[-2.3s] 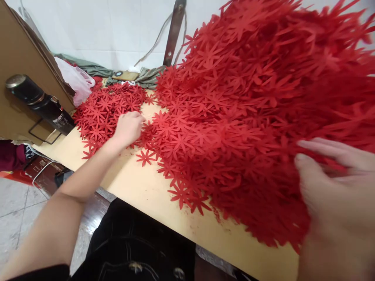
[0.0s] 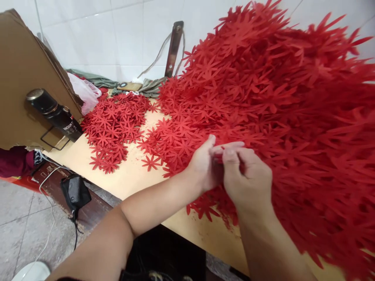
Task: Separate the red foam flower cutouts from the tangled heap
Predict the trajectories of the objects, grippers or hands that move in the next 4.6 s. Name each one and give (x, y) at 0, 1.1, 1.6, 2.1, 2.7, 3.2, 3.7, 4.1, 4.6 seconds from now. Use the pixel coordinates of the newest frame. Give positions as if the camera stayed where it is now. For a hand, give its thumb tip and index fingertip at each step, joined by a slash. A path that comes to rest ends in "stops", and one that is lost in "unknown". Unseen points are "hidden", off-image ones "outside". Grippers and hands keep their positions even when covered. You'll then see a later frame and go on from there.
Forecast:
small stack of red flower cutouts: (219, 155) (240, 153) hidden hidden (213, 146) (234, 150) (245, 158) (227, 155) (224, 152)
left hand: (209, 137)/(244, 140) (226, 130)/(259, 123) unknown
right hand: (225, 151)/(215, 157) (265, 139)/(247, 108) (251, 147)/(252, 104) (239, 141)/(251, 102) (237, 125)/(240, 107) unknown

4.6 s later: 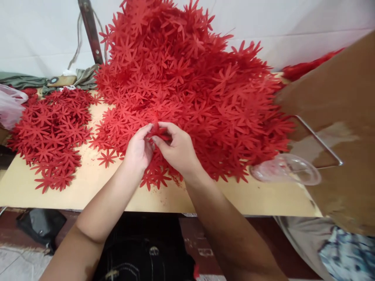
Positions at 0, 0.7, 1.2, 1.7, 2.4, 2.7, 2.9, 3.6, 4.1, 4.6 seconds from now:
small stack of red flower cutouts: (156, 132) (152, 123) (154, 122) (152, 122) (150, 119) (146, 118) (148, 118) (144, 117) (146, 119) (148, 125)
left hand: (153, 125)/(155, 125) (143, 118)/(142, 121) (151, 121)/(144, 124) (149, 126)/(140, 123) (150, 123)/(142, 131) (142, 121)/(133, 130) (142, 121)/(133, 130) (143, 117)/(136, 128) (147, 121)/(141, 128) (148, 123)/(144, 126)
right hand: (153, 137)/(154, 128) (155, 131)/(158, 132) (163, 118)/(164, 134) (155, 120)/(168, 133) (154, 118)/(163, 130) (156, 115)/(160, 118) (160, 111)/(165, 122) (169, 98)/(177, 119) (147, 113)/(151, 117) (163, 107)/(161, 104)

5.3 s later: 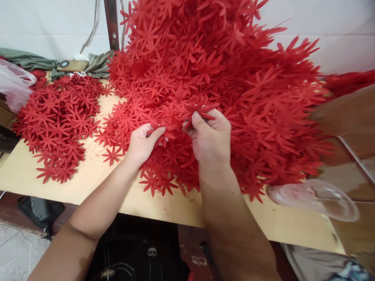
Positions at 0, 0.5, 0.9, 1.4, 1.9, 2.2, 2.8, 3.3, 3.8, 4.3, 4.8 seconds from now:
small stack of red flower cutouts: (183, 119) (174, 124) (186, 126) (171, 126) (185, 124) (175, 124) (174, 122) (174, 123) stops
left hand: (169, 126)/(164, 130) (169, 122)/(164, 136) (176, 129)/(170, 133) (169, 120)/(166, 140) (173, 130)/(165, 132) (159, 127)/(159, 124) (158, 119)/(152, 126) (166, 124)/(156, 128) (174, 123)/(161, 133) (172, 123)/(156, 129) (168, 121)/(156, 131)
right hand: (189, 112)/(192, 113) (164, 125)/(169, 123) (203, 109)/(203, 107) (165, 130)/(169, 128) (187, 118)/(192, 117) (181, 119)/(184, 126) (191, 118)/(193, 123) (181, 121)/(180, 115) (175, 122)/(175, 129) (174, 125)/(179, 121) (174, 130)/(178, 131)

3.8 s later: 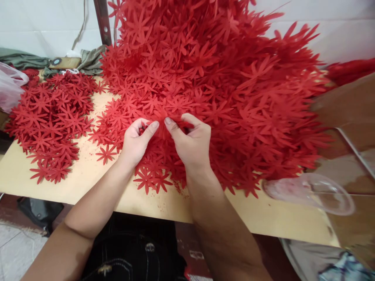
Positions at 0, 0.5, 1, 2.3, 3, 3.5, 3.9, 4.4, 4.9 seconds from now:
small stack of red flower cutouts: (163, 121) (165, 122) (163, 123) (161, 126) (170, 123) (192, 114) (164, 124) (152, 121) (155, 118)
left hand: (164, 120)/(152, 131) (161, 121)/(147, 127) (157, 119)/(147, 130) (154, 117)/(151, 133) (162, 121)/(156, 131) (159, 123)/(154, 114) (168, 127)/(165, 121) (136, 111)/(134, 120) (151, 114)/(144, 130)
right hand: (165, 120)/(166, 127) (163, 122)/(169, 118) (163, 128)/(169, 128) (159, 129)/(156, 129) (171, 128)/(167, 123) (187, 112)/(189, 109) (167, 120)/(171, 137) (162, 124)/(163, 130) (170, 119)/(168, 121)

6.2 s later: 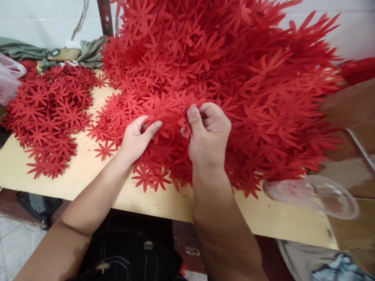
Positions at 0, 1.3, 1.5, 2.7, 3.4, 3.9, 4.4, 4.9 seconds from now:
small stack of red flower cutouts: (171, 117) (177, 117) (181, 118) (161, 123) (161, 123) (168, 121) (161, 113) (163, 122)
left hand: (167, 121)/(160, 124) (164, 120)/(152, 126) (166, 120)/(152, 128) (163, 119)/(159, 125) (166, 121)/(152, 132) (170, 123)/(158, 129) (153, 113)/(148, 115) (168, 123)/(162, 124)
right hand: (191, 108)/(186, 117) (189, 114)/(191, 114) (189, 118)/(193, 113) (160, 124)/(157, 130) (158, 125)/(162, 123) (172, 114)/(173, 117) (198, 105)/(193, 123) (164, 118)/(166, 129)

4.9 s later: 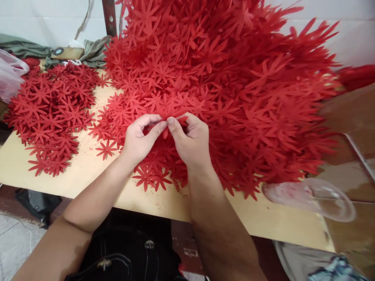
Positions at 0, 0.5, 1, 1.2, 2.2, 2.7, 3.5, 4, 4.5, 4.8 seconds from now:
small stack of red flower cutouts: (166, 122) (166, 111) (168, 113) (167, 120) (185, 115) (175, 120) (161, 113) (158, 114) (143, 109) (157, 113)
left hand: (171, 123)/(165, 123) (150, 111)/(142, 118) (162, 114)/(145, 129) (166, 115)/(148, 133) (174, 130)/(154, 139) (157, 122)/(161, 116) (143, 109)/(137, 105) (156, 113)/(151, 120) (138, 112)/(134, 113) (139, 115)/(135, 114)
right hand: (168, 118)/(169, 129) (202, 109)/(192, 114) (171, 119)/(167, 116) (167, 121)/(169, 123) (187, 108)/(190, 118) (183, 107)/(181, 115) (159, 124)/(164, 124) (164, 119)/(164, 130) (174, 113)/(179, 120) (166, 120)/(173, 116)

